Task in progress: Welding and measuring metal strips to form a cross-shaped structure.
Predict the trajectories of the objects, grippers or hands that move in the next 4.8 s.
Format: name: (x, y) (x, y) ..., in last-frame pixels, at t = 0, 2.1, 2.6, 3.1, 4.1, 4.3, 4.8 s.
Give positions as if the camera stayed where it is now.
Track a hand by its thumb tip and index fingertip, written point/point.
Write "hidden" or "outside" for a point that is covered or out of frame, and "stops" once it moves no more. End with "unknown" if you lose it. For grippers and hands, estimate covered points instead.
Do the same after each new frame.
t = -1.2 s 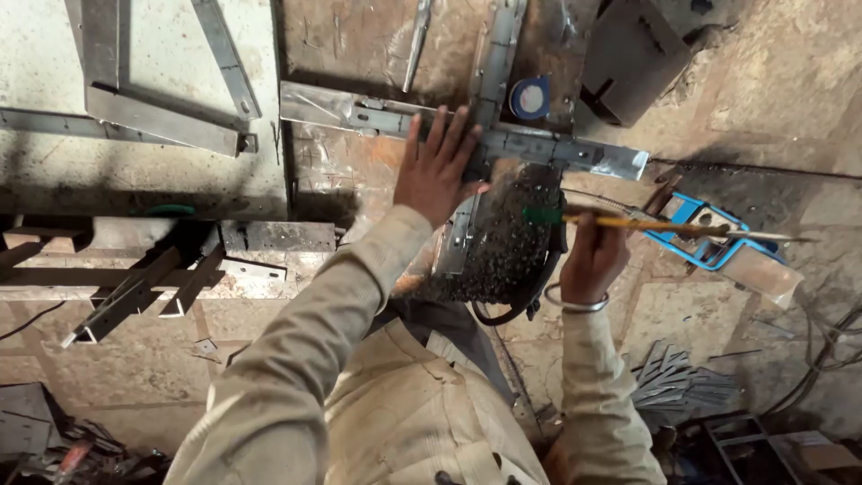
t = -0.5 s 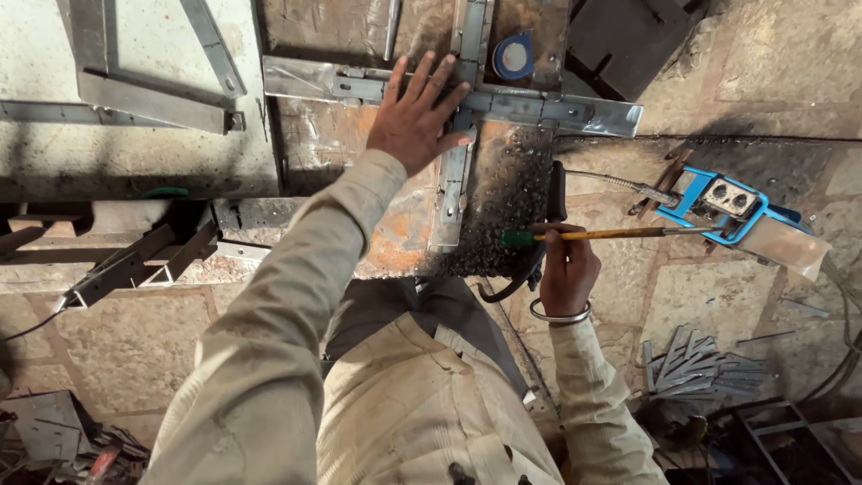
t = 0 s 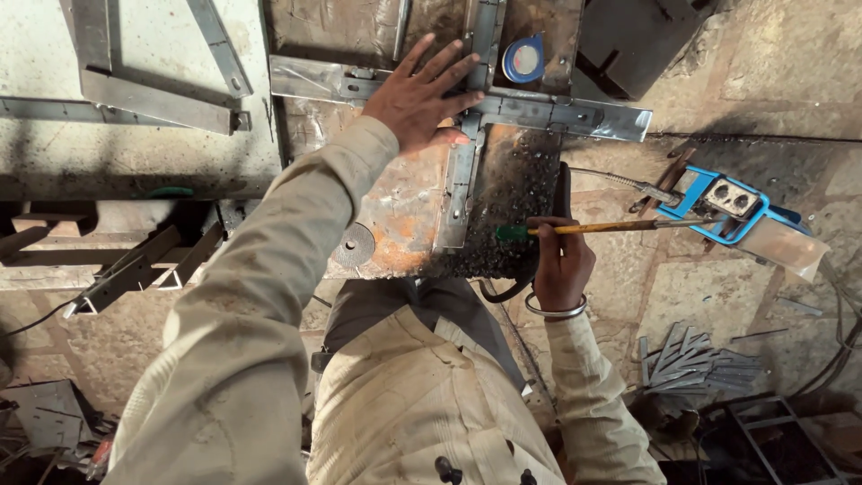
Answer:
long yellow screwdriver with green handle: (603, 228) (621, 132) (615, 164) (648, 197) (573, 250) (465, 212) (379, 223)
cross of flat metal strips: (473, 104) hidden hidden (482, 150) stops
right hand: (547, 223)/(540, 219) (556, 125)/(564, 119) (552, 138)/(553, 138) (618, 180)/(628, 177) (546, 245)/(555, 235) (464, 248)/(465, 231) (460, 184)/(484, 140)

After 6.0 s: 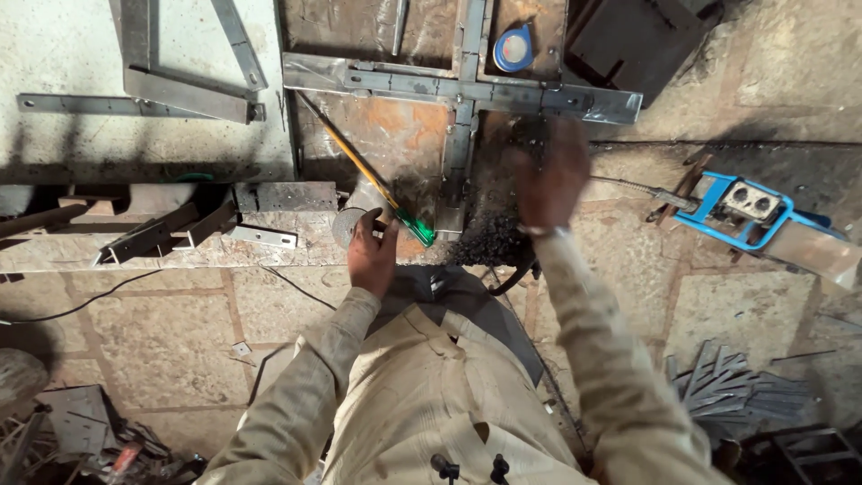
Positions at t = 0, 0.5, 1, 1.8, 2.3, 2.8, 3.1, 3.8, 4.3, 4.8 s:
black welding torch: (554, 201) (552, 210) (575, 209) (465, 147) (463, 149) (457, 150) stops
left hand: (397, 223)/(378, 211) (454, 181)/(443, 164) (473, 127)/(460, 120) (500, 186)/(463, 157) (498, 184)/(463, 156) (499, 183)/(462, 154) (499, 181)/(463, 153) (500, 179)/(460, 153) (503, 177)/(462, 151) (503, 174)/(462, 146)
right hand: (513, 145)/(541, 129) (564, 181)/(557, 185) (589, 241)/(570, 229) (513, 206)/(498, 216) (512, 206)/(499, 213) (509, 202)/(494, 203) (510, 199)/(494, 203) (511, 200)/(500, 210) (511, 197)/(498, 203) (511, 192)/(498, 203)

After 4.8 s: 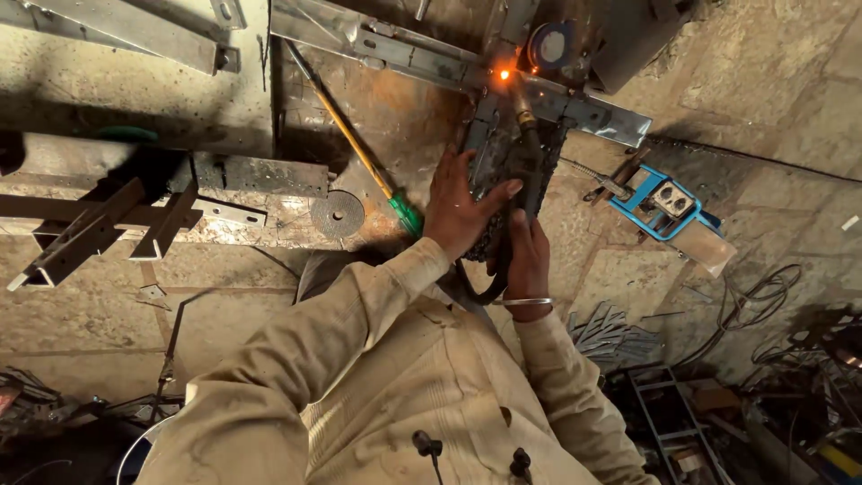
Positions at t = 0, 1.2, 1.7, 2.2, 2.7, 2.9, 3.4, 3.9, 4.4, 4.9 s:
right hand: (522, 210)/(501, 219) (518, 204)/(498, 207) (519, 203)/(497, 207) (519, 202)/(498, 202) (522, 202)/(499, 197) (521, 202)/(499, 199) (527, 212)/(510, 223) (518, 209)/(501, 221) stops

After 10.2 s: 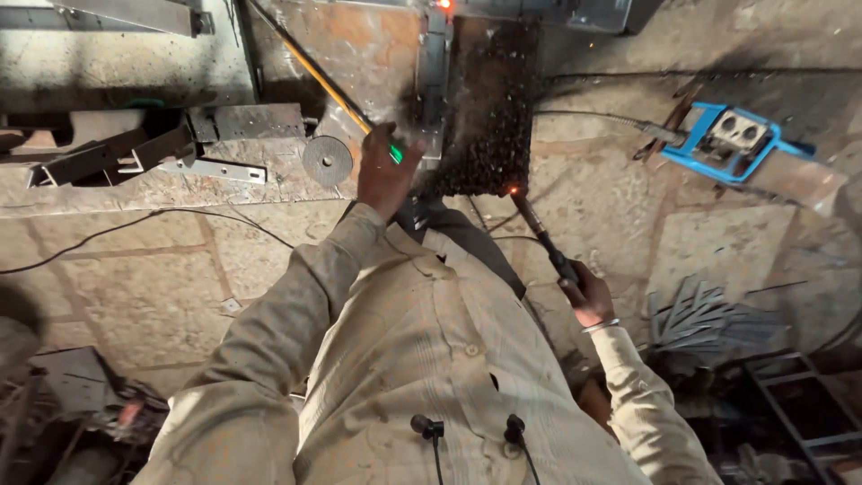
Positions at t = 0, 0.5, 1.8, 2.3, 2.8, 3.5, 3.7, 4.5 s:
black welding torch: (552, 251) (523, 266) (501, 238) (478, 251) (478, 251) hidden hidden hidden
cross of flat metal strips: (436, 7) outside (489, 16) (498, 9) outside hidden hidden hidden
left hand: (425, 145)/(390, 125) (467, 128)/(435, 122) (491, 114)/(462, 91) (496, 119)/(493, 117) unknown
right hand: (561, 277)/(563, 261) (528, 284)/(538, 264) (497, 256)/(515, 241) (524, 275)/(532, 258) (465, 332)/(443, 287) unknown

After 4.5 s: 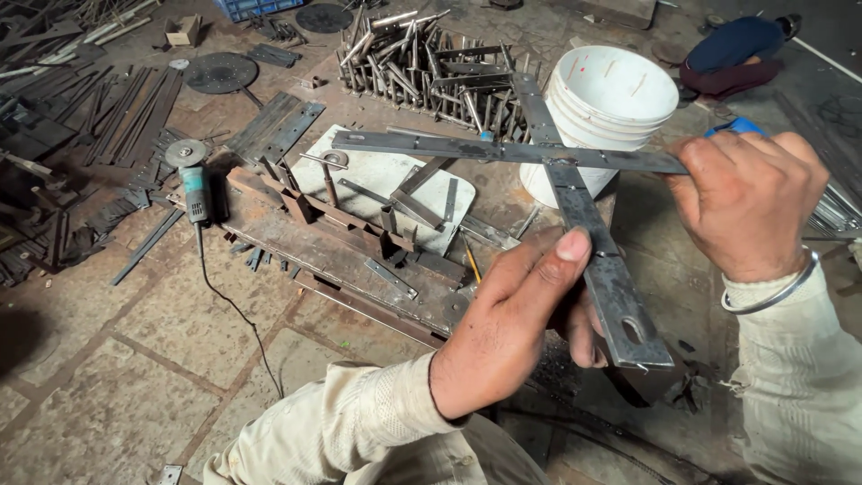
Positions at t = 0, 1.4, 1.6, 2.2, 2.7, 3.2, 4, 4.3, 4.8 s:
cross of flat metal strips: (555, 156) (581, 157) (580, 158) (570, 197) (581, 255) (583, 259) (601, 246) (655, 233) (698, 242)
left hand: (571, 235)/(599, 286) (603, 282)/(649, 314) (603, 281)/(652, 308) (567, 309)/(593, 323) (530, 328)/(562, 352) (530, 320)/(564, 351) (581, 333)/(616, 345) (675, 346)/(709, 376) (711, 353)/(768, 379)
right hand: (661, 171)/(689, 168) (691, 167)/(712, 169) (694, 168)/(711, 164) (671, 191)/(676, 190) (679, 265)/(686, 260) (676, 287)/(697, 282) (678, 271)/(696, 272) (742, 270)/(766, 282) (808, 292)/(843, 311)

